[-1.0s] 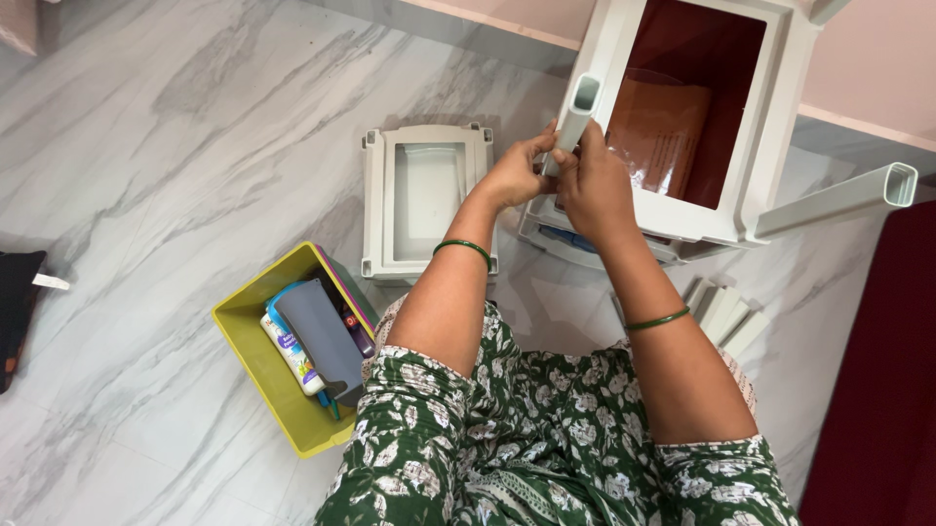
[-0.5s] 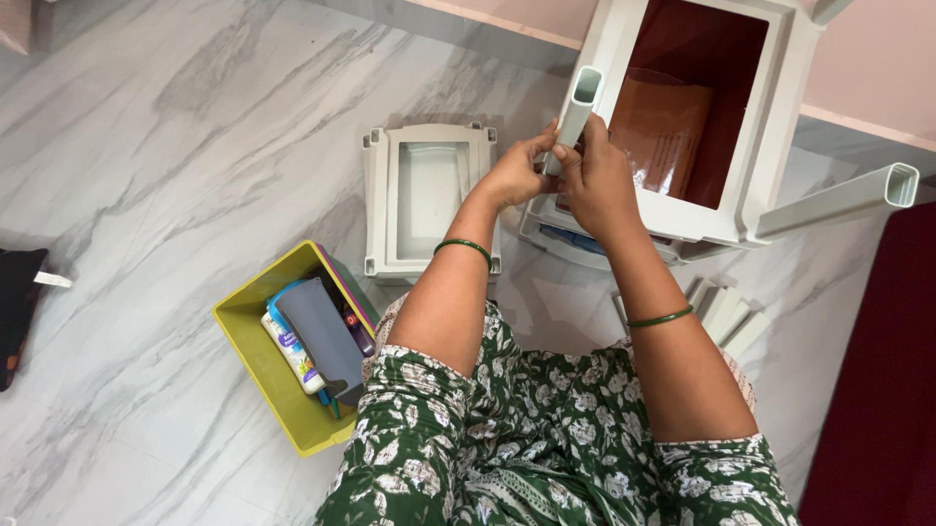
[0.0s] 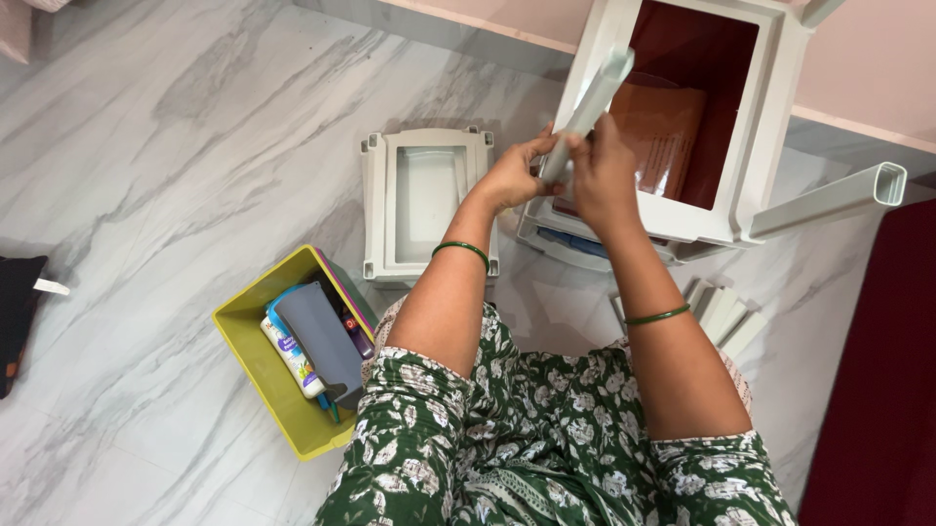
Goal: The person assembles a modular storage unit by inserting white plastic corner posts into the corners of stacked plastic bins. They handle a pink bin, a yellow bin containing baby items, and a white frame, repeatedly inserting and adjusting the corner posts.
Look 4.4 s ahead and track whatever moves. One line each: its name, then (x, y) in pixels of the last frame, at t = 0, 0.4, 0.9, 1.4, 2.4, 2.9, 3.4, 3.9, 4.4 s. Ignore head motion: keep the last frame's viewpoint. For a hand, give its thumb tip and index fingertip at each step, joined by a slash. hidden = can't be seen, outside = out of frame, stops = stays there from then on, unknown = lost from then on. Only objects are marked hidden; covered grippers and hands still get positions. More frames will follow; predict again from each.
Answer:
white plastic corner post: (586, 113) (586, 115) (593, 107) (646, 109) outside (918, 248) (784, 281) (714, 296) (695, 300)
left hand: (556, 187)/(570, 138) (557, 194)/(571, 137) (569, 174)/(575, 123) (629, 166)/(645, 119) (856, 298)/(903, 242) (856, 302)/(864, 262) (753, 314)/(761, 290) (696, 320)/(692, 302) (675, 330)/(672, 313)
right hand: (565, 130)/(573, 112) (568, 133)/(579, 116) (566, 138)/(587, 111) (605, 144)/(649, 102) (883, 269)/(915, 252) (889, 297)/(891, 272) (778, 305)/(777, 297) (717, 320)/(724, 308) (697, 327)/(697, 321)

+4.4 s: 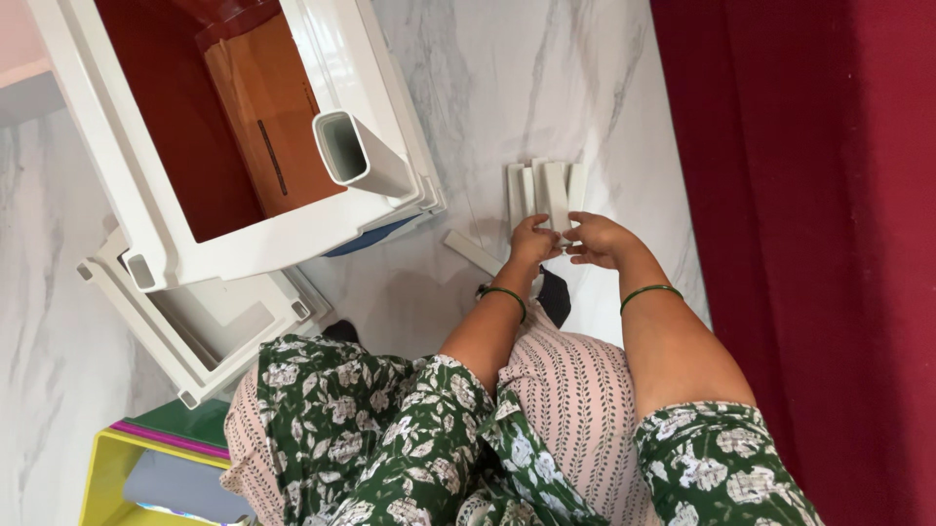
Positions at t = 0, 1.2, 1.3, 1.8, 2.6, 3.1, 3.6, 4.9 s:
white plastic corner post: (366, 161) (366, 161) (366, 161) (366, 161) (328, 196) (332, 201) (336, 220) (335, 237)
left hand: (557, 237)/(548, 217) (568, 185)/(571, 161) (563, 175)/(562, 143) (460, 179)/(455, 136) (399, 209)/(363, 145) (411, 219)/(373, 158) (398, 215)/(374, 160) (405, 218)/(385, 161)
right hand: (567, 233)/(569, 217) (561, 184)/(557, 156) (557, 171)/(551, 138) (439, 154)/(435, 107) (371, 176)/(382, 146) (362, 177)/(381, 146) (389, 201)/(400, 170) (387, 218)/(396, 187)

